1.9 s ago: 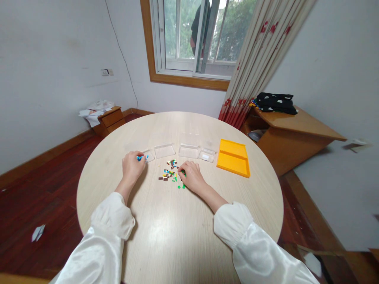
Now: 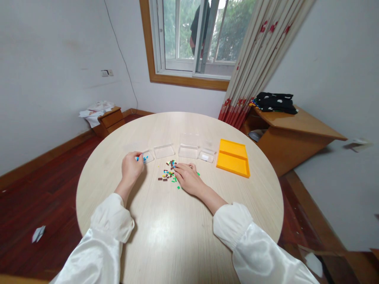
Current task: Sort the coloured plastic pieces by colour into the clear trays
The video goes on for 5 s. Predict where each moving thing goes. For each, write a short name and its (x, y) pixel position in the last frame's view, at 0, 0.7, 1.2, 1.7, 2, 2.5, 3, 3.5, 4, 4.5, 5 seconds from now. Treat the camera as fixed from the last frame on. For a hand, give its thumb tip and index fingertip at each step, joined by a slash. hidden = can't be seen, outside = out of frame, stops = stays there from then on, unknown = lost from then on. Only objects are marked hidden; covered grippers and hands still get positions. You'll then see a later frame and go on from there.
small blue plastic piece: hidden (176, 169) (172, 169) (172, 170) (166, 164) (141, 156) hidden hidden hidden hidden hidden
small blue plastic piece: hidden hidden hidden hidden hidden hidden hidden (173, 170) (171, 168) (147, 153) (141, 156)
left hand: (142, 156)/(143, 155) (144, 155)/(144, 154) (171, 170)/(171, 168) (171, 171)/(172, 171) (164, 164)/(165, 166) (141, 157)/(142, 157) (143, 157)/(143, 156) (165, 166)/(165, 166) (172, 171)/(173, 171) (148, 154)/(148, 155) (141, 156)/(141, 157)
right hand: (175, 173)/(171, 172) (177, 171)/(172, 171) (175, 168)/(173, 168) (174, 170)/(173, 170) (175, 170)/(170, 168) (169, 181)/(164, 176) (169, 180)/(164, 178) (175, 171)/(171, 172) (175, 171)/(172, 171) (188, 167)/(183, 168) (184, 171)/(181, 172)

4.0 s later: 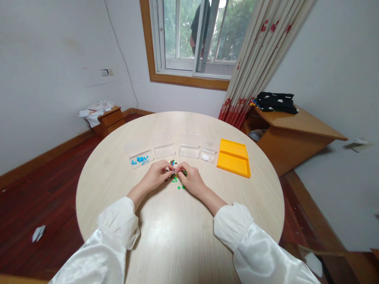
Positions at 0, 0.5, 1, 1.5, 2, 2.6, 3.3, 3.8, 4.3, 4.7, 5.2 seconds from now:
small blue plastic piece: (174, 169) (150, 154) (143, 157) hidden hidden hidden hidden hidden hidden hidden hidden
small blue plastic piece: hidden hidden hidden hidden hidden hidden (182, 175) (175, 172) (168, 165) (142, 157) hidden
left hand: (175, 172)/(176, 172) (150, 155)/(151, 156) (143, 157)/(144, 158) (143, 157)/(143, 158) (146, 156)/(147, 157) (147, 156)/(148, 158) (156, 158)/(156, 159) (175, 173)/(176, 176) (168, 166)/(168, 167) (143, 156)/(143, 157) (141, 159)/(141, 156)
right hand: (178, 172)/(175, 172) (191, 168)/(186, 169) (187, 172)/(183, 173) (186, 171)/(184, 173) (189, 177)/(185, 180) (187, 176)/(183, 178) (184, 176)/(182, 179) (177, 173)/(175, 175) (179, 172)/(175, 173) (181, 171)/(175, 167) (176, 173)/(172, 171)

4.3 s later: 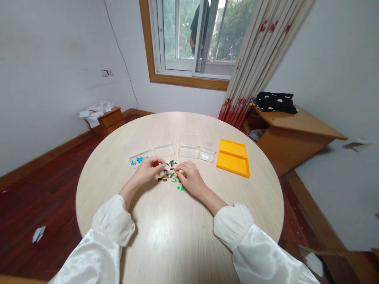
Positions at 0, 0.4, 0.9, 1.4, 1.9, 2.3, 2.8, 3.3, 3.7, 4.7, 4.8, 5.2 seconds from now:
small blue plastic piece: (165, 164) (140, 156) hidden hidden hidden hidden hidden hidden hidden hidden hidden hidden
small blue plastic piece: hidden hidden hidden hidden hidden (176, 170) (175, 167) (171, 169) (144, 156) hidden hidden hidden
left hand: (166, 165)/(165, 166) (141, 156)/(141, 156) (139, 158)/(139, 156) (140, 158)/(140, 155) (141, 157)/(142, 156) (148, 157)/(149, 157) (169, 169)/(170, 169) (171, 169)/(171, 171) (144, 156)/(144, 157) (145, 156)/(146, 157) (147, 157)/(148, 157) (150, 157)/(151, 158)
right hand: (177, 172)/(172, 172) (179, 171)/(173, 166) (174, 172)/(170, 171) (174, 173)/(170, 170) (179, 172)/(173, 172) (179, 172)/(175, 172) (177, 167)/(173, 166) (174, 168)/(172, 166) (172, 178)/(165, 174) (172, 179)/(170, 180) (173, 178)/(170, 180) (176, 177)/(171, 179)

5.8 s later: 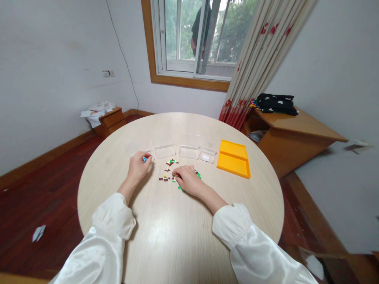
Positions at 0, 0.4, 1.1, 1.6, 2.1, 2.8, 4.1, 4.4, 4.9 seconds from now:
small blue plastic piece: hidden (174, 174) (175, 168) (168, 164) (142, 155) hidden hidden hidden hidden
left hand: (150, 157)/(151, 158) (150, 157)/(151, 158) (172, 170)/(172, 168) (166, 164)/(168, 165) (141, 156)/(143, 156) (145, 155)/(146, 155) (172, 169)/(173, 173) (148, 155)/(149, 156) (139, 159)/(140, 158)
right hand: (177, 177)/(172, 177) (178, 177)/(173, 175) (174, 169)/(176, 164) (180, 165)/(180, 163) (199, 165)/(194, 166) (198, 168)/(195, 171) (179, 171)/(175, 173) (194, 183)/(191, 184) (195, 188)/(190, 189)

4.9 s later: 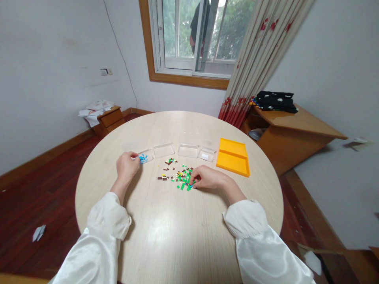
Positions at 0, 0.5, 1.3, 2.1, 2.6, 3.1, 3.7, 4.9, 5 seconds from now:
light blue plastic brick: (192, 185) (191, 182) (175, 166) (164, 161) (133, 152) hidden hidden hidden hidden
left hand: (137, 158)/(138, 157) (138, 155)/(139, 155) (173, 164)/(169, 174) (166, 159)/(163, 167) (134, 153)/(134, 155) (134, 157)/(134, 155) (147, 155)/(149, 156) (171, 166)/(170, 170) (171, 166)/(170, 168)
right hand: (195, 187)/(190, 187) (193, 181)/(190, 184) (180, 167)/(175, 168) (176, 167)/(171, 164) (174, 169)/(169, 167) (174, 168)/(172, 170) (177, 168)/(172, 169) (171, 166)/(167, 162) (171, 166)/(168, 163)

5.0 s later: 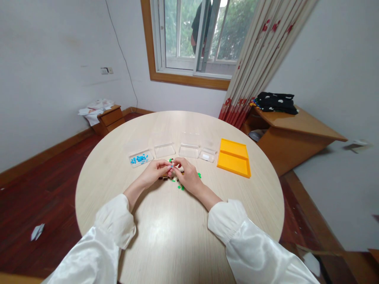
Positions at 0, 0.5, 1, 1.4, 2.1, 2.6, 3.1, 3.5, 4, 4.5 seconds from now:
small white plastic piece: (172, 165) (181, 162) (187, 163) (187, 163) (186, 165) (186, 165) (186, 165) (185, 165) (214, 149) (213, 150)
left hand: (174, 168)/(173, 169) (155, 153)/(155, 157) (138, 151)/(136, 161) (142, 154)/(138, 164) (142, 152)/(139, 159) (138, 150)/(141, 150) (149, 153)/(150, 155) (155, 156)/(155, 159) (159, 156)/(157, 161) (162, 156)/(165, 157)
right hand: (174, 167)/(171, 164) (183, 164)/(178, 163) (192, 163)/(186, 164) (192, 164)/(186, 165) (190, 165)/(185, 167) (189, 165)/(186, 166) (189, 166)/(187, 167) (188, 165)/(185, 165) (216, 150)/(212, 150) (214, 150)/(210, 150)

